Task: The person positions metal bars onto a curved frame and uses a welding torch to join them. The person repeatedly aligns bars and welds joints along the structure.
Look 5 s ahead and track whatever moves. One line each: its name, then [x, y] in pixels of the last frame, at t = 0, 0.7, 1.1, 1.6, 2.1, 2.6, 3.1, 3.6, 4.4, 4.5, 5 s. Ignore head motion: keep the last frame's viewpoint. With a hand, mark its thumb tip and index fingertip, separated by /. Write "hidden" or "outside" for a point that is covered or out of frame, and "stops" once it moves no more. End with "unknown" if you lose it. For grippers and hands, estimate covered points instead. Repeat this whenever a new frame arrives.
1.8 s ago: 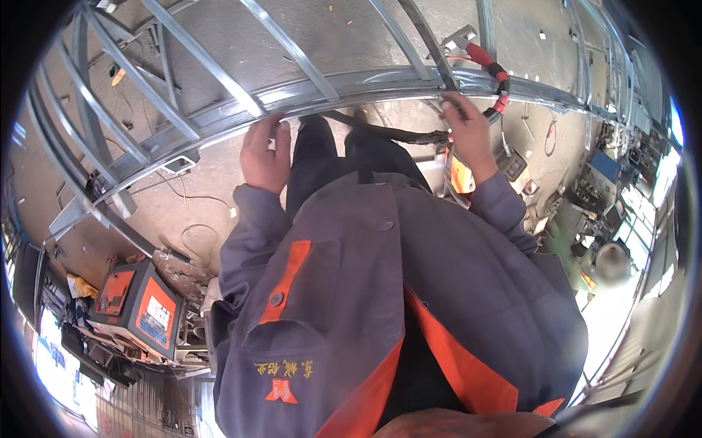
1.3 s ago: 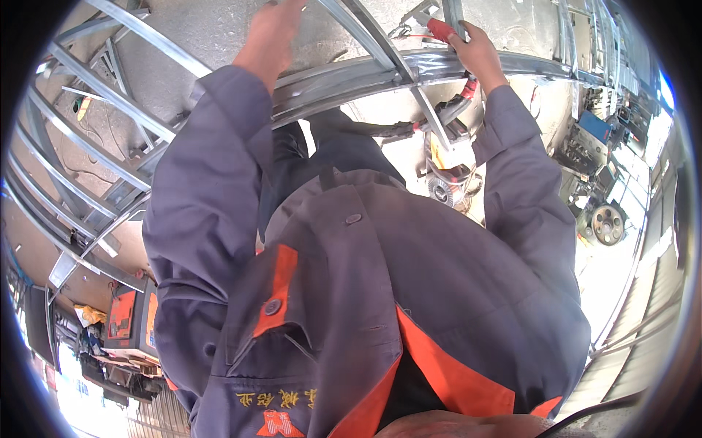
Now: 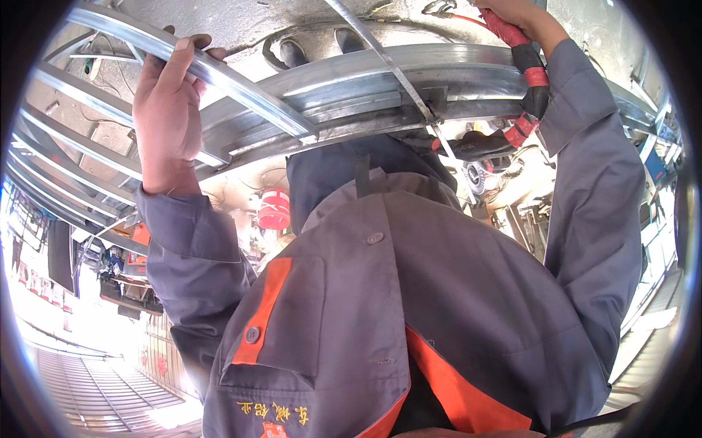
welding torch with red-taped handle: [496, 18] [495, 17] [531, 8] hidden [614, 130] [485, 82] [474, 57] [476, 60] [484, 69] [484, 68] [518, 69]
curved galvanized metal bar: [192, 57] [202, 59] [196, 54] [157, 29] [117, 12] [211, 42] [214, 55] [213, 64] [215, 69] [216, 69] [229, 73]
left hand: [180, 43]/[192, 39] [187, 42]/[191, 28] [196, 37]/[204, 32] [212, 36]/[203, 30] [215, 29]/[202, 17] [215, 27]/[205, 15] [213, 24]/[206, 8] [210, 26]/[203, 3] [208, 29]/[196, 7] [208, 27]/[197, 6] [211, 26]/[203, 13]
right hand: [479, 3]/[486, 9] outside/[482, 1] outside unknown

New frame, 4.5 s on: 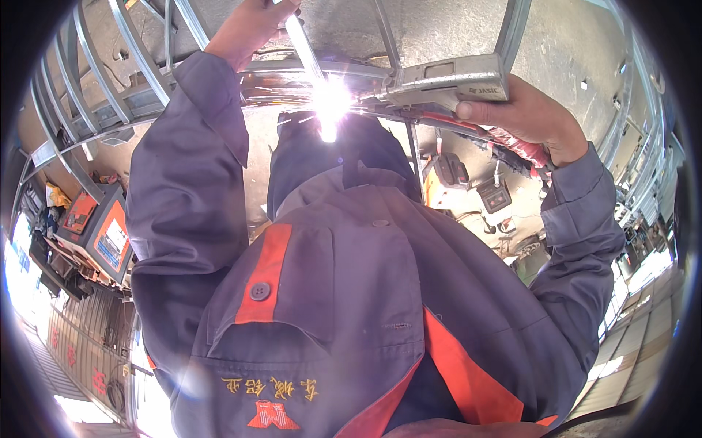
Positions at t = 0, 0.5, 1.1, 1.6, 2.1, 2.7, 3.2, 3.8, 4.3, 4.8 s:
welding torch with red-taped handle: [455, 83] [474, 82] [451, 83] [446, 82] [543, 85] [561, 92] [549, 102] [473, 77] stops
long straight metal bar: hidden hidden hidden hidden hidden hidden [389, 92] [369, 88] [297, 80] [277, 77]
curved galvanized metal bar: [294, 24] [298, 33] [300, 33] [300, 33] [285, 8] outside stops
left hand: outside [298, 0]/outside outside outside [293, 1]/[282, 2] [264, 76]/[264, 59] [281, 94]/[286, 73] [286, 85]/[283, 72] [280, 76]/[279, 69] [238, 74]/[240, 55]
right hand: [460, 113]/[449, 85] [483, 113]/[467, 84] [455, 112]/[443, 84] [452, 112]/[439, 87] [549, 114]/[541, 92] [567, 84]/[551, 84] [545, 98]/[541, 103] [468, 71]/[475, 51] [371, 73]/[369, 64] [376, 77]/[373, 70]

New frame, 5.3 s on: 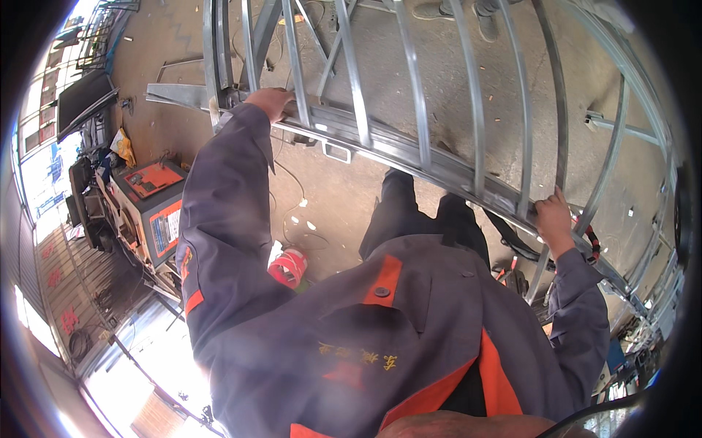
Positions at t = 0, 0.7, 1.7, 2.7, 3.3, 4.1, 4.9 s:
long straight metal bar: [400, 148] [392, 127] [461, 120] [593, 200] [591, 349] [613, 297] [612, 278]
left hand: [281, 114]/[293, 96] [289, 83]/[294, 78] [316, 85]/[321, 83] [293, 77]/[279, 59] [588, 325]/[608, 321] [607, 292]/[609, 283] [587, 262]/[586, 250]
right hand: [542, 212]/[539, 211] [536, 220]/[539, 213] [557, 143]/[547, 144] [641, 341]/[640, 330] [573, 425]/[575, 422] [637, 347]/[639, 342] [620, 286]/[616, 286]

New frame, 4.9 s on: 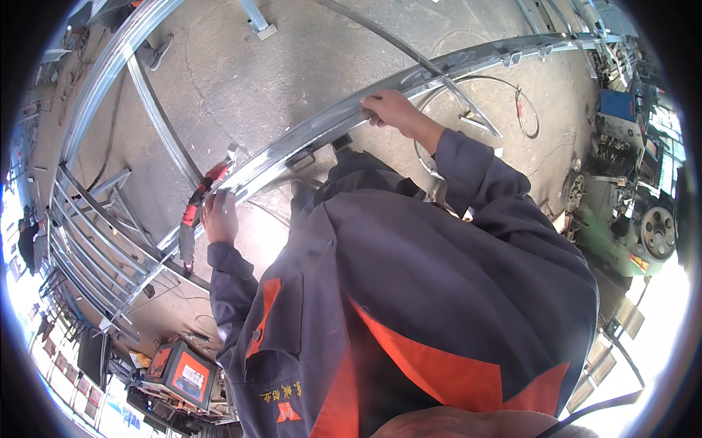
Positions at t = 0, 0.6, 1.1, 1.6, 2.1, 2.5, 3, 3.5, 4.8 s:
welding torch with red-taped handle: [225, 164] [225, 164] [215, 173] [197, 177] [198, 149] [251, 56] [551, 56] [448, 18] [436, 58]
long straight metal bar: [329, 123] [297, 141] [271, 156] [248, 191] stops
left hand: [230, 198]/[223, 191] [248, 191]/[237, 186] [207, 197]/[180, 195] [195, 210]/[193, 214] [238, 257]/[216, 236] [271, 255]/[257, 227] [302, 208]/[302, 195] [316, 233]/[309, 230] [259, 195]/[236, 189]
right hand: [362, 102]/[364, 110] [365, 107]/[368, 97] [360, 110]/[362, 98] [280, 160]/[282, 140] [197, 164]/[204, 166] [275, 138]/[273, 92] [542, 101]/[541, 76] [454, 46]/[452, 42] [357, 95]/[357, 82]

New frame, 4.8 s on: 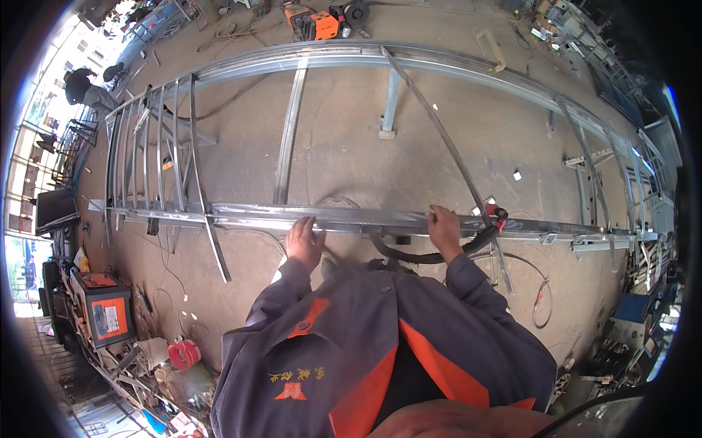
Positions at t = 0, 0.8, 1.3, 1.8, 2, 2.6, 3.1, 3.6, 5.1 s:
right hand: [431, 215]/[435, 207] [425, 218]/[428, 220] stops

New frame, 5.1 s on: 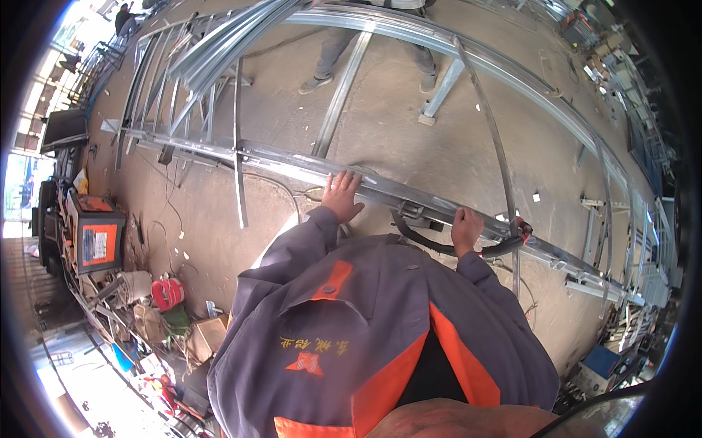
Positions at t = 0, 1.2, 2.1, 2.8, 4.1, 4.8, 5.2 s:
curved galvanized metal bar: hidden [188, 129] [188, 129] [188, 129] [288, 106] [350, 86] [330, 80]
right hand: [460, 211]/[460, 211] [463, 209]/[462, 211] [458, 212]/[462, 210] [437, 223]/[447, 214] [314, 165]/[317, 157] [355, 134]/[361, 134] [336, 119]/[345, 116]

